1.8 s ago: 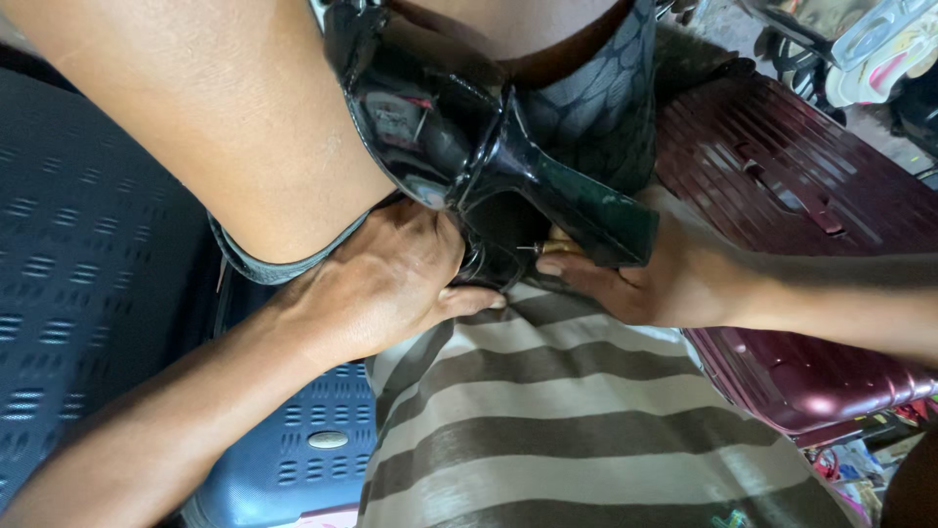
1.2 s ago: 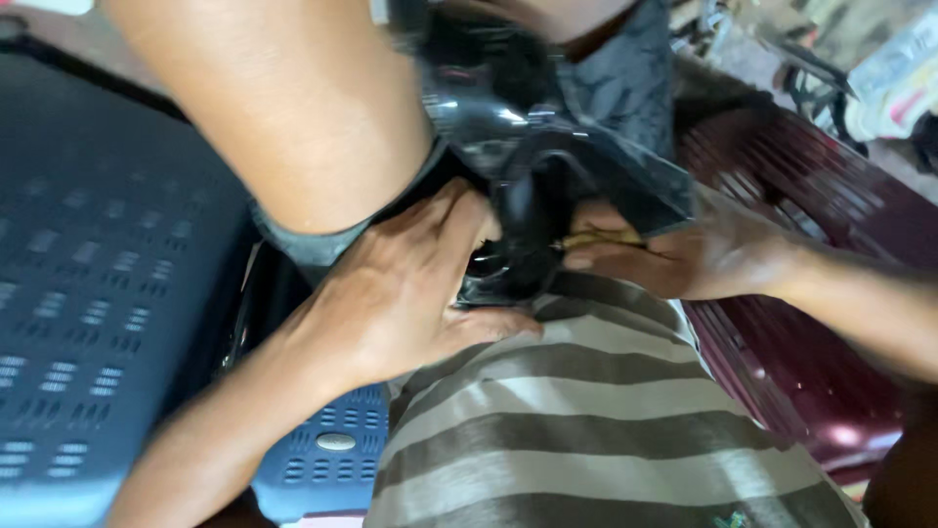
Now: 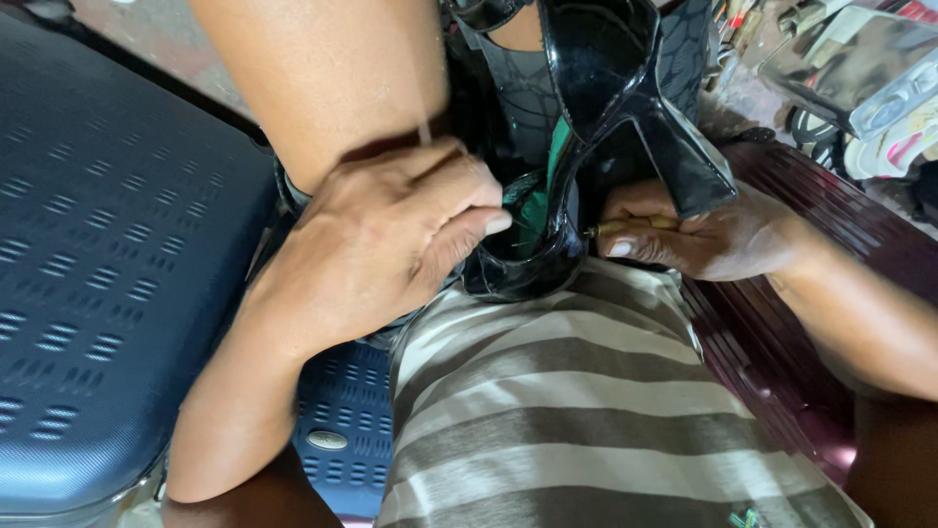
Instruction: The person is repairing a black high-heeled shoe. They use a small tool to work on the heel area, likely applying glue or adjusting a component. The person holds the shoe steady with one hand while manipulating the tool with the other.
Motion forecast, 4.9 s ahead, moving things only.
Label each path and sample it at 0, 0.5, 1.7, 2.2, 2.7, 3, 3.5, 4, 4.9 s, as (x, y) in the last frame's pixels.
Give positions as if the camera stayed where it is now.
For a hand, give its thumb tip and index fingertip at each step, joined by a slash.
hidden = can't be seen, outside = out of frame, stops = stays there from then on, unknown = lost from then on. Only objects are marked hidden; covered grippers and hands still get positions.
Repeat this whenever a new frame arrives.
black high-heeled shoe: (586, 139) (577, 132) (557, 138) (577, 142) (534, 124) (514, 131) (521, 158) (547, 159) (526, 125)
small awl with yellowish handle: (623, 227) (612, 230) (588, 235) (595, 232) (574, 226) (566, 228) (559, 259) (571, 260) (580, 238)
left hand: (501, 225)/(481, 216) (460, 212)/(479, 216) (489, 249)/(494, 233) (460, 262)/(471, 245) (567, 253)/(463, 228) (548, 248)/(469, 228) (554, 258)/(476, 215) (552, 256)/(475, 218) (550, 244)/(484, 220)
right hand: (616, 249)/(612, 247) (606, 233)/(601, 246) (578, 256)/(591, 235) (594, 255)/(601, 247) (573, 241)/(582, 234) (573, 241)/(576, 255) (586, 283)/(588, 270) (597, 290)/(590, 258) (605, 284)/(597, 255)

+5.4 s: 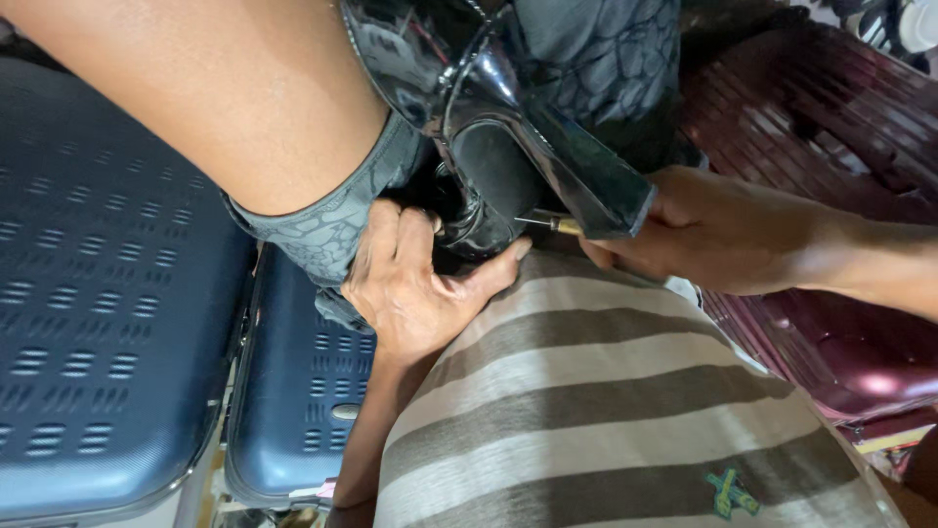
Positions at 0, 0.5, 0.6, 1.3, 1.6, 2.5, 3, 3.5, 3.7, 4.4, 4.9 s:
black high-heeled shoe: (476, 117) (471, 115) (472, 113) (420, 122) (427, 104) (439, 105) (456, 100) (447, 90) (450, 85) (445, 81) (448, 91)
small awl with yellowish handle: (561, 224) (560, 224) (563, 224) (644, 242) (648, 224) (620, 257) (569, 236) (607, 222) (589, 236) hidden hidden
black thread: hidden hidden hidden hidden hidden hidden (445, 234) (477, 252) (489, 259) (533, 284) (523, 297)
left hand: (518, 246)/(439, 238) (517, 245)/(436, 215) (516, 247)/(434, 221) (499, 234)/(418, 213) (488, 271)/(411, 267) (495, 229)/(488, 226) (411, 241)/(402, 193) (530, 267)/(534, 188) (560, 266)/(518, 173) (574, 297)/(507, 167) (574, 288)/(478, 161)
right hand: (588, 247)/(619, 260) (614, 251)/(650, 266) (599, 238)/(632, 273) (655, 263)/(668, 255) (666, 255)/(674, 238) (629, 284)/(621, 275) (565, 248)/(563, 228) (589, 276)/(593, 280) (566, 270)/(560, 229) (844, 46)/(854, 37) (809, 145)/(748, 114)

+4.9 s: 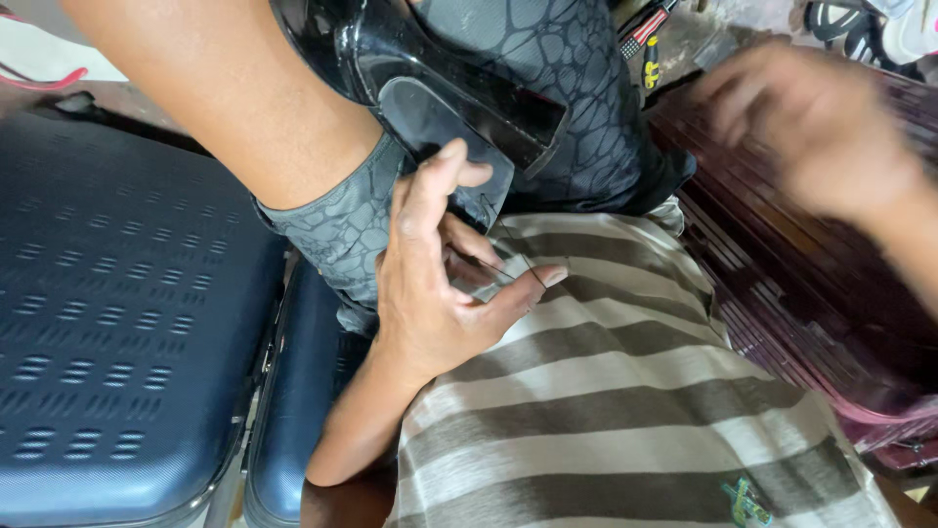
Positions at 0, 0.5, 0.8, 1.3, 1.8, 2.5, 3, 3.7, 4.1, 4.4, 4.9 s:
black high-heeled shoe: (418, 85) (434, 81) (434, 91) (434, 94) (452, 89) (428, 113) (437, 106) stops
small awl with yellowish handle: hidden (574, 240) (580, 201) (556, 211) (552, 199) (544, 211) (546, 202) stops
black thread: (501, 273) (468, 244) (449, 227) (420, 202) (421, 213) (422, 225) (430, 220) hidden hidden hidden (428, 202)
left hand: (555, 269)/(445, 141) (476, 235)/(434, 174) (418, 193)/(419, 166) (428, 207)/(424, 196) (266, 223)/(272, 219) (367, 221)/(323, 275) (278, 200)/(257, 249) (435, 196)/(394, 247) (429, 197)/(385, 250) (420, 190)/(394, 250) (380, 191)/(371, 252)
right hand: (785, 128)/(720, 104) (571, 278)/(546, 192) (541, 246)/(547, 166) (502, 274)/(493, 140) (491, 251)/(489, 143) (485, 257)/(481, 148) (488, 249)/(482, 143) (486, 234)/(481, 137) (503, 251)/(489, 125) (496, 231)/(480, 131) (494, 227)/(476, 139)

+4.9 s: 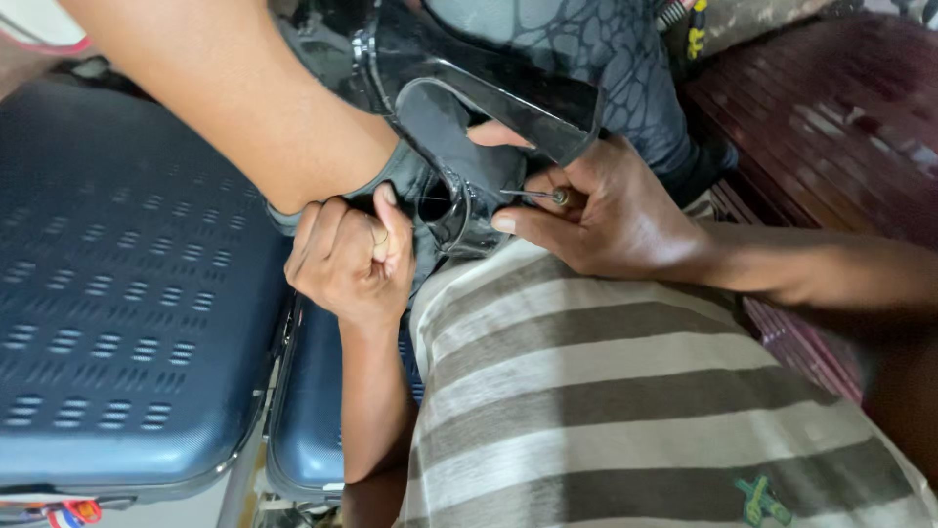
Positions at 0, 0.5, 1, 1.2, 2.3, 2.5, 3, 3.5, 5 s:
black high-heeled shoe: (432, 91) (432, 97) (433, 101) (433, 99) (422, 102) (427, 99) (434, 109) (434, 136) (402, 125)
small awl with yellowish handle: (558, 197) (556, 192) (549, 203) (556, 200) (616, 227) (589, 235) (657, 165) (691, 170) hidden
black thread: (431, 198) (428, 211) (426, 213) (427, 211) (294, 193) (294, 187) (285, 186) hidden hidden
left hand: (381, 188)/(373, 250) (332, 203)/(329, 274) (257, 210)/(265, 277) (254, 211)/(266, 273) (419, 210)/(373, 245) (418, 208)/(369, 249) (413, 216)/(384, 205) (451, 222)/(357, 263) (505, 232)/(428, 211)
right hand: (499, 223)/(477, 134) (502, 231)/(479, 132) (507, 229)/(486, 132) (506, 229)/(480, 131) (612, 243)/(566, 180) (557, 224)/(529, 177) (612, 193)/(626, 191) (686, 199)/(685, 227) unknown

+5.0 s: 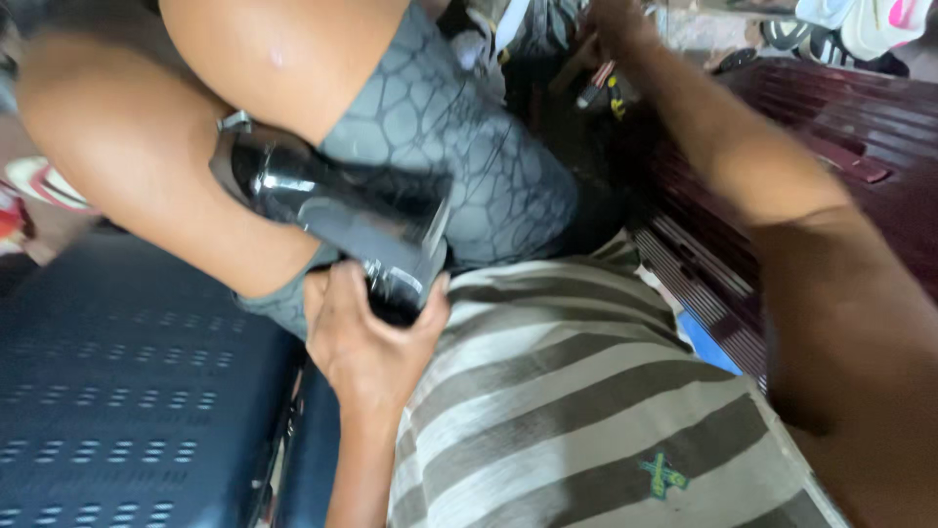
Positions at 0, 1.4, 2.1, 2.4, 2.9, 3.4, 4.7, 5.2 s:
black high-heeled shoe: (344, 213) (252, 101) (297, 148) (328, 188) (341, 223) (346, 219) (392, 214) (396, 219)
large awl with brown wooden handle: hidden hidden outside (673, 75) (405, 301) (416, 291) (526, 248) (488, 268)
black thread: hidden (241, 301) (239, 309) (246, 300) (248, 291) (245, 285) (277, 259) (283, 267)
left hand: (444, 280)/(375, 274) (375, 210)/(315, 169) (404, 245)/(331, 198) (419, 297)/(352, 257) (430, 309)/(359, 282) (434, 302)/(363, 277) (434, 331)/(400, 239) (438, 331)/(403, 248)

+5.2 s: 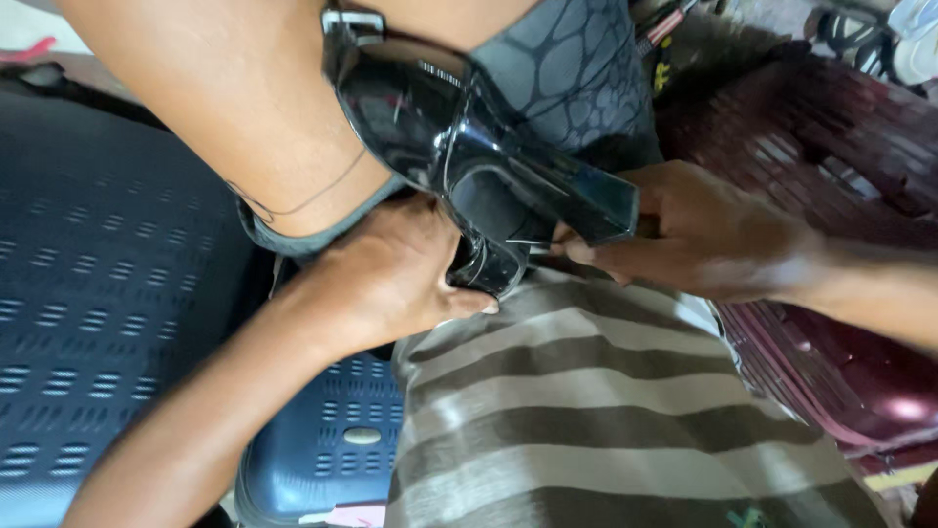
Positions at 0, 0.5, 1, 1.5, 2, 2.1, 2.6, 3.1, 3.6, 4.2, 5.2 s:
black high-heeled shoe: (469, 164) (475, 172) (477, 180) (485, 183) (481, 200) (481, 201) (475, 186) (476, 210) (472, 218) (479, 206) (484, 227)
large awl with brown wooden handle: (564, 246) (620, 250) (585, 247) (558, 258) (538, 260) (539, 263) (540, 253) hidden hidden hidden hidden
black thread: (315, 194) (323, 195) (326, 213) (325, 211) (336, 233) (337, 234) (324, 217) (326, 235) (324, 230) (327, 218) (339, 239)
left hand: (493, 308)/(465, 201) (497, 296)/(424, 255) (501, 294)/(434, 261) (499, 293)/(429, 266) (501, 288)/(449, 287) (498, 286)/(453, 280) (499, 286)/(428, 280) (492, 287)/(460, 269) (493, 285)/(476, 259) (481, 292)/(455, 271) (478, 298)/(468, 285)
right hand: (582, 258)/(586, 251) (597, 281)/(610, 262) (596, 277)/(596, 268) (581, 286)/(613, 278) (569, 287)/(580, 263) (567, 286)/(576, 261) (583, 284)/(585, 274) (573, 280)/(574, 267) (565, 281)/(569, 256) (634, 283)/(570, 241) (545, 277)/(548, 244)

